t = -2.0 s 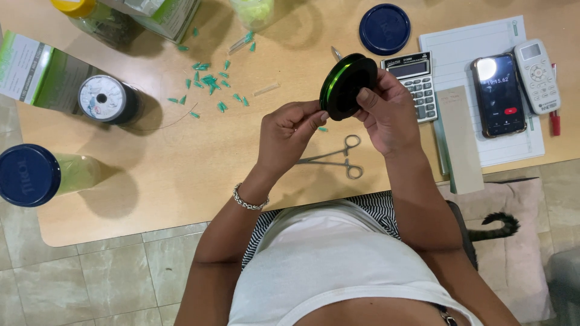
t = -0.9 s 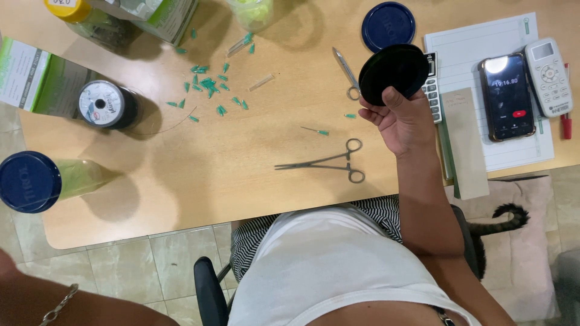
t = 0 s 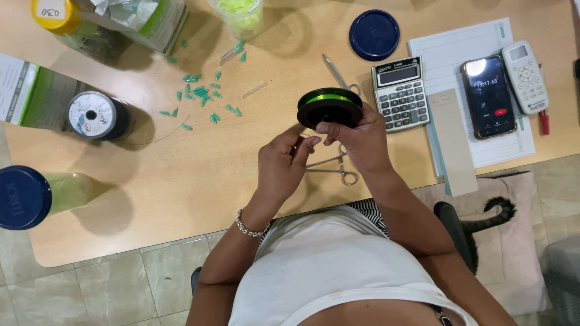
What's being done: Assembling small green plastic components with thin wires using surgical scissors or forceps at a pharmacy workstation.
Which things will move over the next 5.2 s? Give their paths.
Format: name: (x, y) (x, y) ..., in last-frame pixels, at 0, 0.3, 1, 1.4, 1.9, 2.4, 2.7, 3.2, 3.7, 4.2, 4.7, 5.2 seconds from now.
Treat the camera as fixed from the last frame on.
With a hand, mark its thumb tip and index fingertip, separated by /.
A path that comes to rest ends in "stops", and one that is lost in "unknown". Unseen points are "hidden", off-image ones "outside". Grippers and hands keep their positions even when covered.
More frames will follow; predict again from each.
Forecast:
black spool of green line: (330, 109) (322, 95) (316, 103) (328, 99) (302, 82) stops
small steel scissors: (339, 77) (339, 77) (339, 77) (339, 77) (339, 77) (343, 63) (344, 77) (326, 121) (320, 128) (351, 87) stops
thin green line strand: hidden hidden hidden hidden hidden hidden hidden hidden hidden (292, 131) (302, 135) (313, 150)
left hand: (315, 137)/(305, 131) (302, 130)/(298, 128) (222, 98)/(230, 87) (306, 121)/(308, 126) (288, 114)/(290, 115) (288, 116)/(288, 115) (289, 117)/(289, 117) (289, 116)/(289, 115) (288, 117)/(289, 117) (296, 129)/(295, 128) (301, 130)/(302, 127) (316, 148)/(316, 144)
right hand: (316, 125)/(330, 113) (310, 110)/(325, 102) (308, 119)/(321, 104) (316, 116)/(330, 102) (300, 94)/(315, 83) (330, 90)/(340, 75) (347, 100)/(353, 93) (318, 138)/(328, 139) (316, 145)/(320, 148) (353, 107)/(361, 102) (301, 149)/(304, 139) (313, 162)/(312, 136)

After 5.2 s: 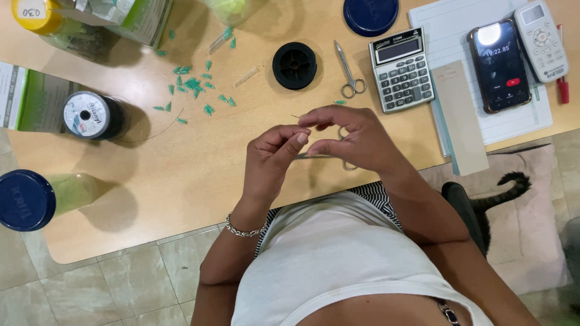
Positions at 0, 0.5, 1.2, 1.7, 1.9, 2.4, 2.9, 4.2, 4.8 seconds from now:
needle with green hub: (295, 116) (295, 116) (273, 109) (257, 104) (263, 111) (265, 117) (266, 121) (266, 121) (260, 118)
thin green line strand: (308, 136) (328, 138) (352, 128) (333, 131) (325, 132) (310, 136) (301, 139) (299, 138) (302, 146)
left hand: (311, 134)/(311, 130) (327, 135)/(330, 128) (312, 121)/(311, 121) (258, 102)/(257, 89) (261, 110)/(259, 97) (265, 119)/(262, 105) (266, 124)/(264, 110) (268, 124)/(266, 110) (259, 120)/(251, 103)
right hand: (309, 148)/(307, 121) (321, 149)/(323, 139) (356, 127)/(359, 122) (430, 74)/(433, 82) (334, 121)/(335, 125) (316, 134)/(318, 134) (313, 139)/(308, 142) (313, 136)/(307, 139) (307, 143)/(312, 133)

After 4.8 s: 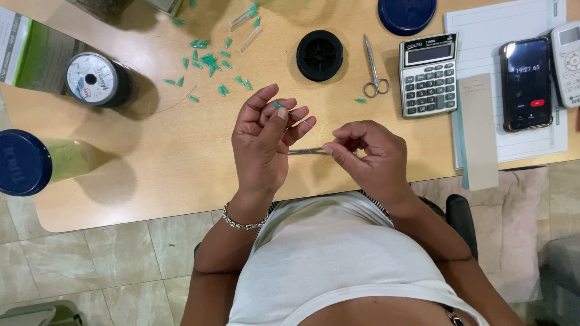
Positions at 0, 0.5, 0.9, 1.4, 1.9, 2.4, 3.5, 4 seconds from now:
needle with green hub: (283, 109) (290, 111) (293, 114) (298, 114) (299, 118) (319, 136) (308, 133) (310, 134)
thin green line strand: (324, 143) (323, 141) (326, 139) (325, 136) (322, 139) hidden (319, 67) (310, 95)
left hand: (283, 111)/(276, 91) (290, 114)/(280, 92) (294, 117)/(283, 96) (299, 117)/(288, 96) (297, 120)/(285, 98) (319, 139)/(311, 116) (306, 134)/(307, 123) (309, 135)/(310, 123)
right hand: (329, 141)/(336, 132) (329, 141)/(335, 131) (331, 141)/(335, 139) (329, 137)/(334, 135) (324, 143)/(339, 130) (361, 88)/(363, 92) (357, 43)/(364, 32) (311, 89)/(312, 86)

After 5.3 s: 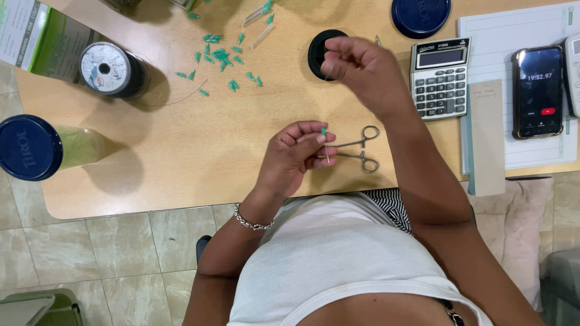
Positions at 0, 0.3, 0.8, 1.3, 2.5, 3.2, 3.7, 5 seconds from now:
long steel forceps: (342, 150) (342, 150) (339, 151) (342, 145) (315, 138) (318, 138) (326, 139) (329, 151)
needle with green hub: (324, 137) (285, 113) (282, 111) (279, 102) (295, 101) (303, 99) (306, 103) (294, 94)
thin green line strand: (324, 95) (265, 97) (259, 102) (268, 75) (266, 97) (263, 94) hidden (305, 87)
left hand: (322, 137)/(324, 126) (283, 116)/(282, 107) (278, 114)/(272, 108) (275, 107)/(267, 102) (294, 109)/(287, 100) (295, 106)/(297, 104) (298, 107)/(302, 104) (287, 99)/(292, 95)
right hand: (324, 68)/(327, 45) (344, 151)/(342, 115) (378, 167)/(367, 140) (380, 161)/(376, 142) (312, 194)/(324, 185) (311, 194)/(328, 185) (345, 195)/(342, 194) (352, 173)/(351, 147)

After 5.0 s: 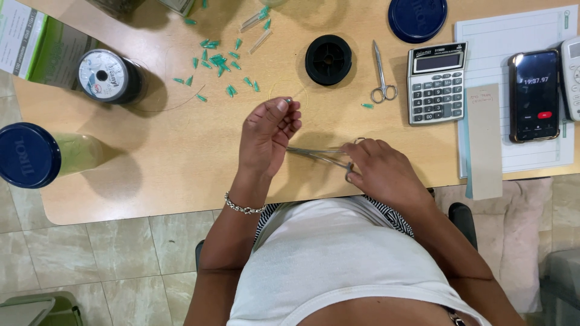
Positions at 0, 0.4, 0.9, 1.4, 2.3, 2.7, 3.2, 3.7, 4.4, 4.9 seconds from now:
needle with green hub: (291, 99) (325, 129) hidden hidden (335, 129) (323, 136) hidden hidden (321, 144) (323, 144)
thin green line strand: (302, 91) (299, 107) (296, 125) hidden hidden hidden hidden hidden (323, 131) (325, 130)
left hand: (284, 104)/(289, 99) (316, 130)/(323, 128) (263, 121)/(266, 118) (144, 96)/(140, 94) (211, 186)/(192, 183) (318, 156)/(327, 147) (318, 146)/(320, 150) (308, 132)/(308, 124) (321, 141)/(322, 135) (324, 140)/(326, 134)
right hand: (350, 176)/(349, 150) (336, 141)/(338, 131) (421, 97)/(427, 97) (565, 60)/(552, 73) (340, 135)/(352, 138) (332, 145)/(342, 145) (331, 146)/(341, 147) (335, 140)/(338, 125) (322, 123)/(323, 125) (324, 120)/(325, 121)

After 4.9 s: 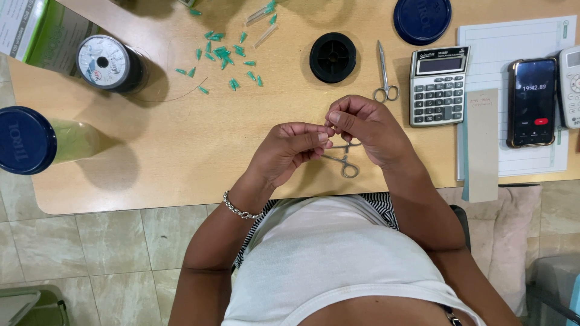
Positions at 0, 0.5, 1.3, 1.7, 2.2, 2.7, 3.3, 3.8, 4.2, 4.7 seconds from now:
long steel forceps: (334, 154) (334, 154) (334, 154) (334, 154) (334, 154) (332, 155) (347, 160) (332, 145) stops
needle with green hub: (326, 141) (327, 143) (327, 140) (327, 140) (325, 136) (306, 116) (306, 116) (323, 122) stops
thin green line strand: (329, 127) (328, 129) (329, 128) (329, 126) (327, 115) (309, 101) (321, 77) stops
left hand: (328, 137)/(329, 131) (328, 139)/(329, 134) (327, 137)/(330, 133) (326, 136)/(329, 134) (325, 135)/(327, 131) (305, 120)/(309, 117) (304, 116)/(304, 109) (322, 125)/(320, 119) (324, 128)/(323, 123) (323, 128)/(323, 123)
right hand: (329, 116)/(330, 118) (327, 120)/(329, 123) (328, 122)/(333, 124) (328, 119)/(332, 123) (334, 116)/(332, 119) (357, 172)/(353, 145) (354, 211)/(356, 178) (376, 203)/(324, 191) (386, 202)/(330, 193) (380, 202)/(337, 198)

